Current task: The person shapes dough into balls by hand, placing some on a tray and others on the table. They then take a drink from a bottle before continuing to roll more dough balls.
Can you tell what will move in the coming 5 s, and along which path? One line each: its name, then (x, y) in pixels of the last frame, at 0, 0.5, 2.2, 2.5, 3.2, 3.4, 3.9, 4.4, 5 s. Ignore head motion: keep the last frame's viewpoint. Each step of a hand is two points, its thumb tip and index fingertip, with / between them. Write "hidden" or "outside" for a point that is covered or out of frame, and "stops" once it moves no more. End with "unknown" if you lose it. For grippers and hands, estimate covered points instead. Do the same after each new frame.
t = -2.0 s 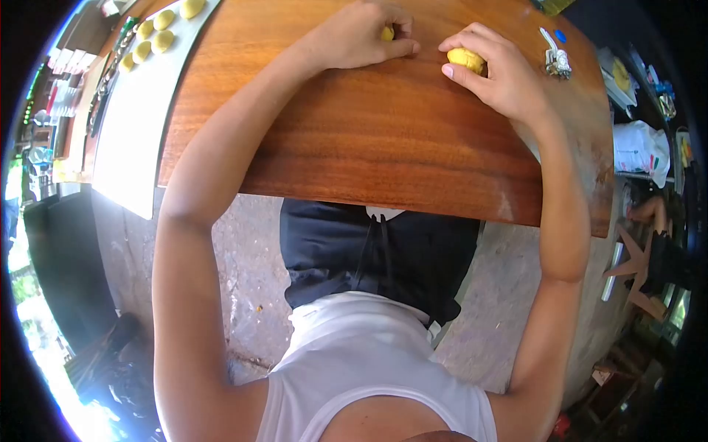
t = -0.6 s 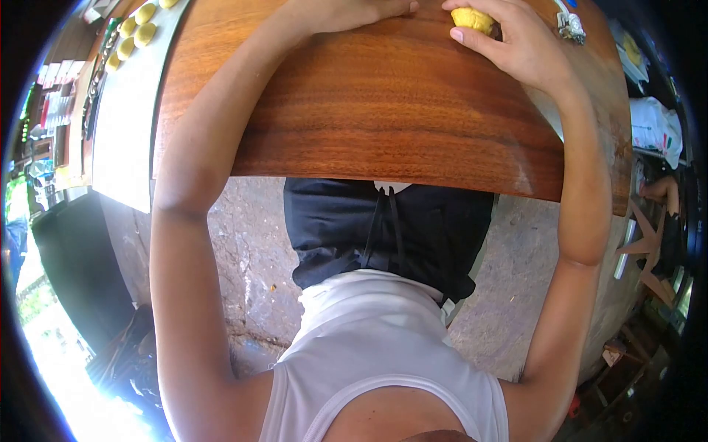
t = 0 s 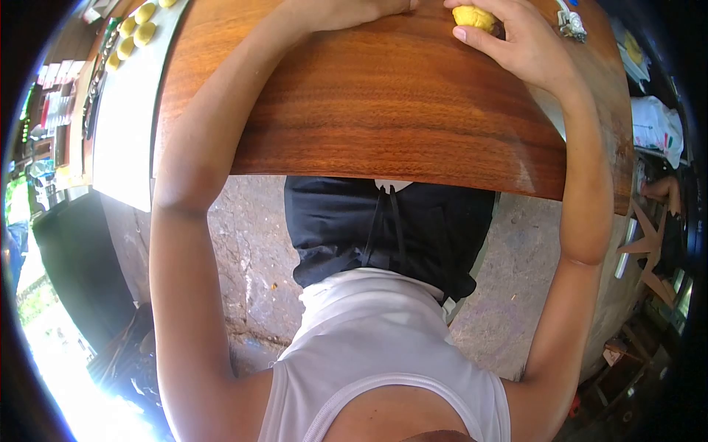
smooth yellow dough ball: hidden hidden hidden hidden outside outside hidden hidden (404, 9)
lumpy yellow dough piece: (475, 18) (474, 17) hidden (478, 17) (453, 5) (456, 23) (456, 10) (469, 6) (458, 4)

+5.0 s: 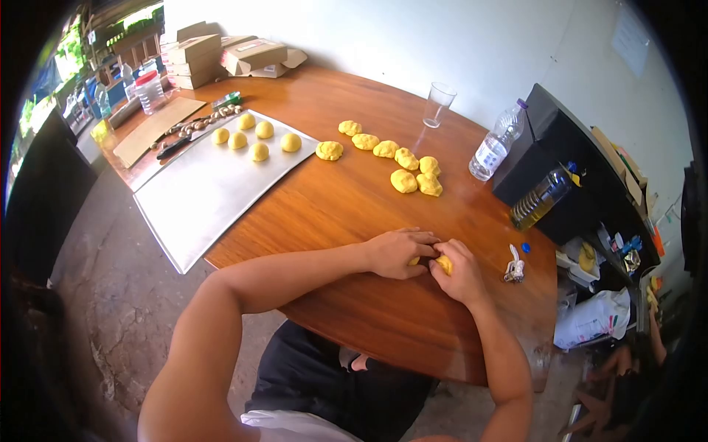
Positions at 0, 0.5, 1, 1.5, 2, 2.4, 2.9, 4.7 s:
left hand: (423, 272)/(435, 256) (422, 272)/(436, 257) (421, 271)/(435, 254) (422, 274)/(435, 257) (421, 272)/(437, 254) (413, 269)/(422, 257) (411, 263)/(414, 249) (415, 271)/(426, 245)

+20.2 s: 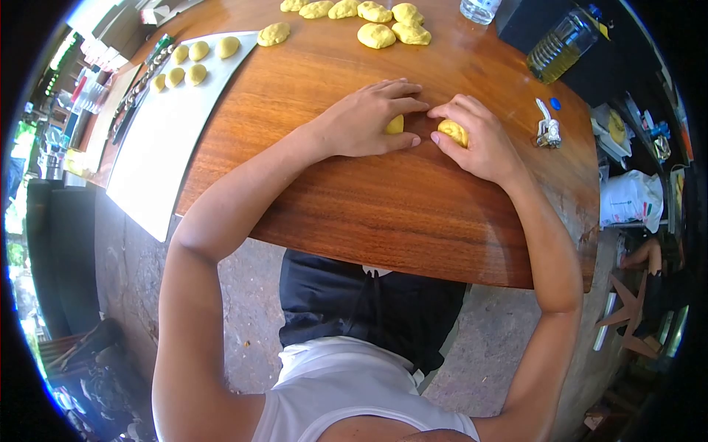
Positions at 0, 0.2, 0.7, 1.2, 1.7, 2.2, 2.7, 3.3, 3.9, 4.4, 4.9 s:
left hand: (414, 140)/(423, 103) (414, 141)/(424, 104) (414, 140)/(423, 102) (414, 140)/(423, 102) (414, 141)/(424, 102) (414, 140)/(425, 102) (412, 139)/(419, 101) (405, 125)/(424, 120) (415, 143)/(431, 125) (394, 145)/(425, 135) (416, 140)/(429, 114)

